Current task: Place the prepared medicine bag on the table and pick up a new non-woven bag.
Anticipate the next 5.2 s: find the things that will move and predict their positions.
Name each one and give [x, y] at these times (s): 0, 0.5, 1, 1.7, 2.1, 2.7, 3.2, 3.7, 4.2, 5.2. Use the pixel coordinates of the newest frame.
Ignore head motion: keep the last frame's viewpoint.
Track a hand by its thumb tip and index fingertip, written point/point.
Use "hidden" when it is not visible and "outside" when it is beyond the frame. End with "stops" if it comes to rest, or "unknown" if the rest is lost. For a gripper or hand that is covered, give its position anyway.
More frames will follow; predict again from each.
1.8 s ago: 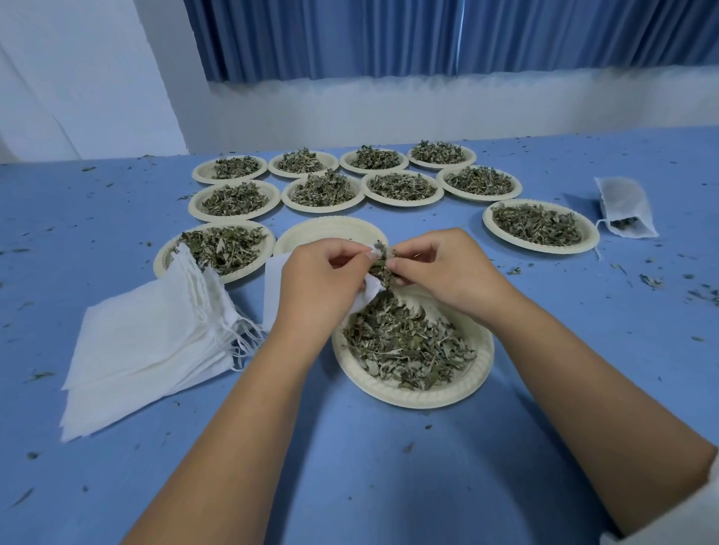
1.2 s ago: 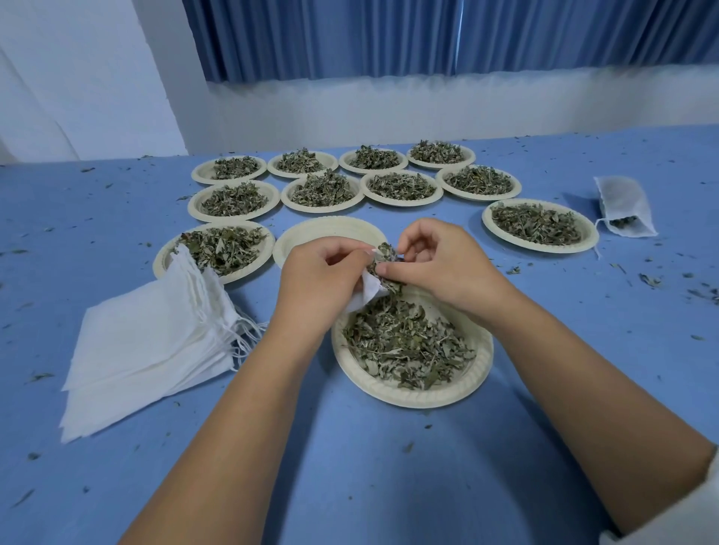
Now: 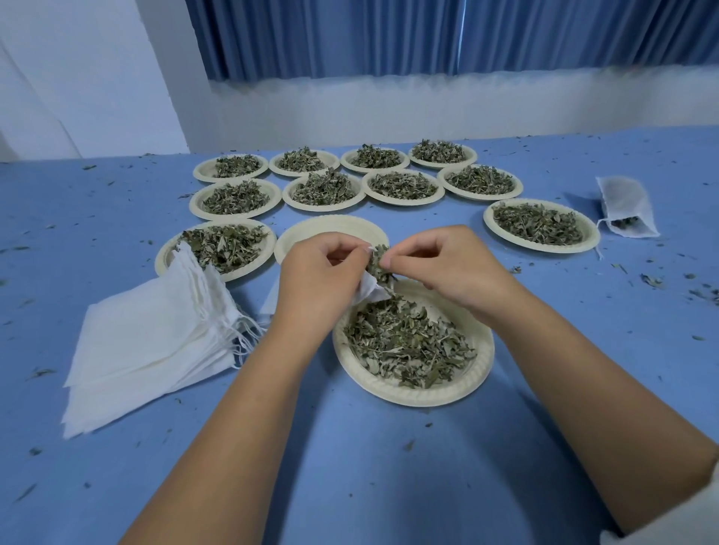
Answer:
white non-woven drawstring bag: [364, 289] [376, 283] [376, 282] [376, 283] [375, 284] [373, 286] [370, 293] [364, 293] [353, 301] [341, 299]
left hand: [367, 249]/[377, 251] [372, 243]/[383, 244] [369, 244]/[381, 249] [364, 248]/[375, 253] [364, 248]/[377, 252] [357, 254]/[370, 258] [365, 251]/[376, 256] [362, 256]/[370, 259] [359, 257]/[367, 259] [363, 266]/[376, 274]
right hand: [379, 263]/[379, 265] [374, 269]/[377, 272] [385, 251]/[379, 247] [410, 228]/[408, 230] [395, 240]/[393, 238] [408, 233]/[407, 237] [382, 275]/[376, 262] [381, 252]/[378, 254] [358, 294]/[358, 284] [363, 295]/[373, 300]

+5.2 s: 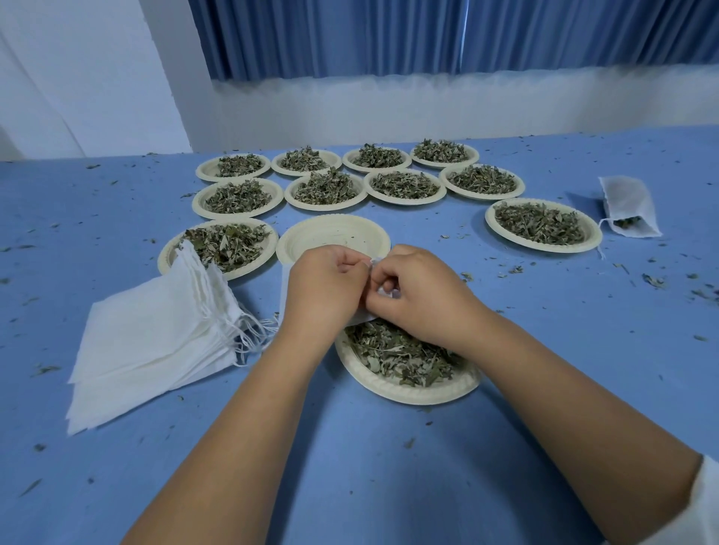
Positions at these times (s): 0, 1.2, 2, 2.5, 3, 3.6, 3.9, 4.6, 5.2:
white non-woven drawstring bag: [343, 298] [371, 294] [367, 298] [349, 274] [363, 277] [363, 274] [371, 280] [363, 291] [366, 282]
pinch of dried herb leaves: hidden hidden hidden hidden [418, 334] [425, 272] [408, 235] [376, 269] [377, 263]
left hand: [364, 265]/[377, 273] [377, 254]/[385, 258] [368, 258]/[373, 265] [323, 234]/[322, 247] [359, 250]/[353, 250] [357, 246]/[358, 251] [368, 249]/[377, 259] [358, 254]/[371, 258] [357, 246]/[372, 250]
right hand: [364, 294]/[374, 299] [367, 283]/[367, 279] [368, 287]/[371, 276] [398, 295]/[403, 277] [398, 347]/[388, 327] [405, 284]/[401, 271] [392, 230]/[393, 216] [385, 268]/[372, 260] [383, 262]/[378, 251]

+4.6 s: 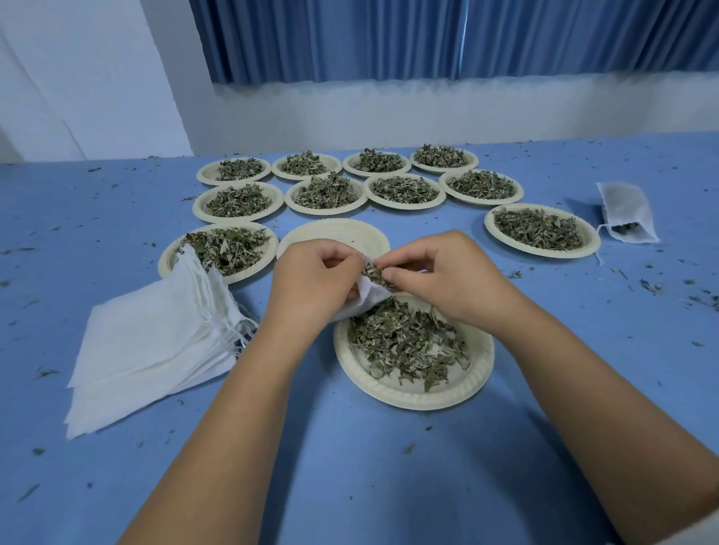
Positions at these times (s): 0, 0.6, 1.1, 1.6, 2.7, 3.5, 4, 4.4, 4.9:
white non-woven drawstring bag: [363, 296] [367, 287] [379, 287] [351, 265] [359, 266] [375, 292] [373, 291] [373, 301] [375, 300]
pinch of dried herb leaves: hidden hidden hidden hidden [419, 280] [402, 250] [396, 270] [403, 285] [396, 288]
left hand: [358, 259]/[371, 263] [357, 250]/[373, 255] [375, 252]/[393, 259] [329, 229]/[346, 234] [340, 236]/[354, 240] [367, 256]/[377, 261] [363, 252]/[374, 255] [379, 264]/[388, 272] [377, 257]/[385, 265]
right hand: [385, 273]/[372, 264] [384, 267]/[378, 256] [371, 278]/[375, 270] [397, 231]/[404, 236] [408, 290]/[411, 271] [396, 242]/[409, 231] [387, 278]/[388, 268] [385, 295]/[378, 280] [384, 283]/[382, 271]

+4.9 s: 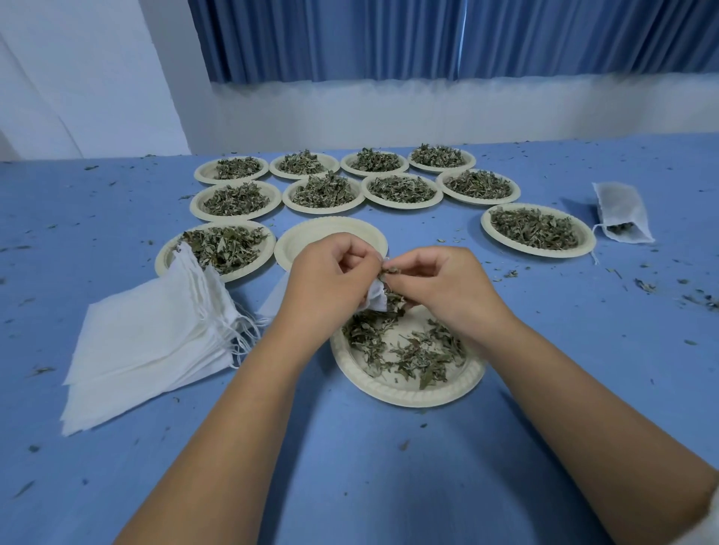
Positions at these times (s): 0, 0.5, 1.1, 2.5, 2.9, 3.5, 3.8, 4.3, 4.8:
white non-woven drawstring bag: [371, 298] [374, 302] [362, 288] [367, 286] [386, 303] [373, 271] [348, 251] [355, 256] [362, 260]
left hand: [374, 256]/[381, 263] [384, 262]/[389, 270] [360, 245]/[369, 252] [358, 243]/[369, 251] [389, 264]/[397, 274] [354, 238]/[367, 242] [317, 215]/[327, 222] [331, 221]/[339, 232] [340, 228]/[348, 237]
right hand: [380, 282]/[378, 269] [379, 289]/[377, 277] [377, 258]/[373, 262] [386, 296]/[374, 266] [382, 285]/[376, 291] [386, 257]/[382, 250] [383, 292]/[379, 293] [363, 350]/[357, 325] [367, 344]/[356, 332]

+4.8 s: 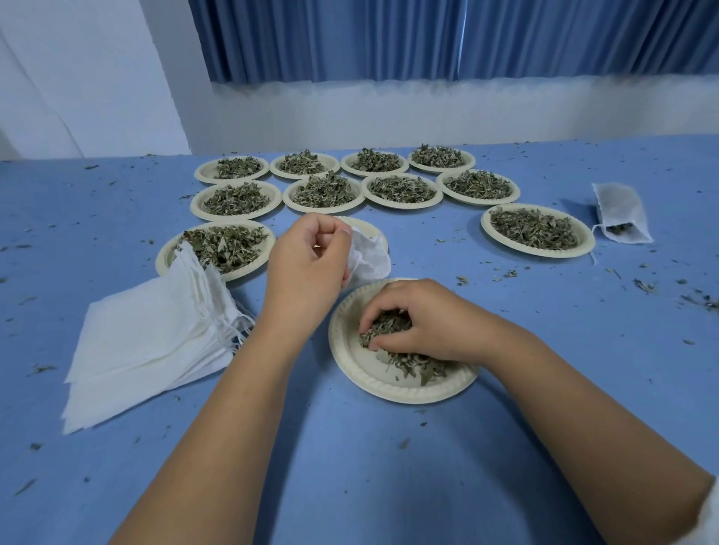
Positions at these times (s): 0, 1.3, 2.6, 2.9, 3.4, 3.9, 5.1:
white non-woven drawstring bag: [363, 260] [321, 291] [374, 284] [387, 290] [396, 295] [388, 274] [377, 277]
pinch of dried herb leaves: [388, 327] [413, 280] [397, 282] hidden hidden hidden hidden
left hand: [340, 227]/[349, 236] [390, 266]/[393, 272] [378, 247]/[383, 256] [396, 264]/[399, 271] [404, 268]/[404, 274] [374, 248]/[381, 255] [365, 249]/[371, 256]
right hand: [368, 343]/[357, 331] [392, 290]/[386, 274] [386, 265]/[383, 258] [387, 271]/[393, 269] [390, 283]/[400, 284] [385, 269]/[389, 273] [413, 244]/[410, 253]

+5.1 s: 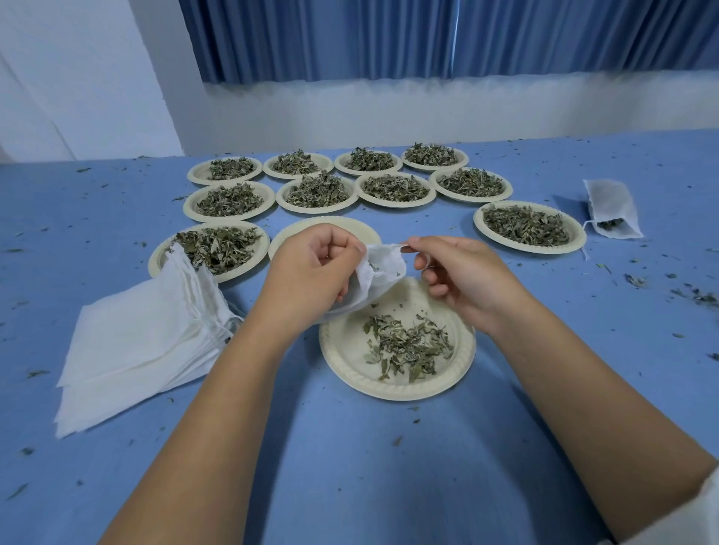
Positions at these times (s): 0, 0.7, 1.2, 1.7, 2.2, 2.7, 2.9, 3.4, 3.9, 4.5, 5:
white non-woven drawstring bag: [370, 276] [358, 266] [365, 271] [361, 267] stops
pinch of dried herb leaves: [408, 346] [408, 346] [408, 346] [408, 346] [404, 351] [406, 347] [407, 344] [400, 341] [388, 329] [385, 331] [403, 275]
left hand: [357, 248]/[362, 256] [336, 238]/[345, 241] [358, 241]/[364, 247] [342, 237]/[350, 241] [340, 239]/[348, 244] [342, 241]/[351, 246] [342, 239]/[351, 244] [340, 237]/[349, 242] [341, 237]/[349, 243] [342, 238]/[350, 243] [354, 239]/[361, 247]
right hand: [405, 242]/[402, 252] [418, 232]/[414, 237] [383, 253]/[375, 259] [397, 251]/[394, 262] [377, 345]/[364, 331] [368, 331]/[359, 317] [396, 288]/[403, 307] [412, 362]/[375, 313] [379, 348]/[359, 318] [367, 346]/[353, 335] [396, 277]/[384, 258]

